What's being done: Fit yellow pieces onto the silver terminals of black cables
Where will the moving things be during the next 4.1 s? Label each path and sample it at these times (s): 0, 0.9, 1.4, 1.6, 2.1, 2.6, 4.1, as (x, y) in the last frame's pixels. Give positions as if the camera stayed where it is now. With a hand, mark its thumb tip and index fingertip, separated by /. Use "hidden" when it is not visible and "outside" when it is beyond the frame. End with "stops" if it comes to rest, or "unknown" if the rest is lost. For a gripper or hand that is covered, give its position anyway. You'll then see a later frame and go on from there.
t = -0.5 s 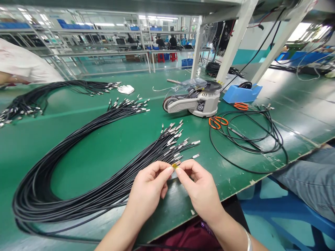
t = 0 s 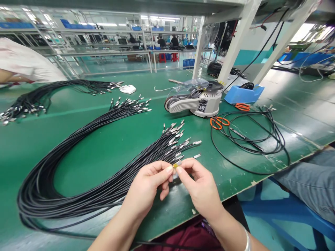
black cable with silver terminals: (68, 227) (63, 233) (64, 235) (60, 241) (64, 249) (65, 248) hidden
small yellow tape piece: (175, 166) (180, 171) (186, 177) (188, 180) (192, 186) (192, 190) hidden
left hand: (175, 168)/(173, 178) (181, 175)/(182, 183) (188, 182)/(190, 193) (179, 183)/(182, 180) (189, 187)/(191, 195) (191, 191)/(191, 203) (177, 171)/(181, 167)
right hand: (179, 169)/(179, 174) (190, 172)/(185, 168) (193, 183)/(193, 188) (195, 180)/(195, 185) (197, 185)/(199, 191) (197, 189)/(198, 196) (222, 185)/(216, 187)

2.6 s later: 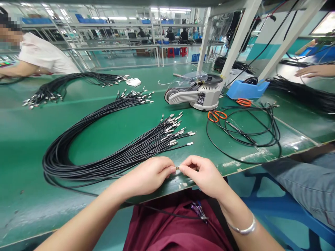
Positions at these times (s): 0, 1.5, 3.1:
left hand: (176, 168)/(175, 178) (167, 152)/(171, 150) (166, 145)/(169, 141)
right hand: (181, 167)/(182, 173) (205, 167)/(201, 169) (215, 99)/(211, 100)

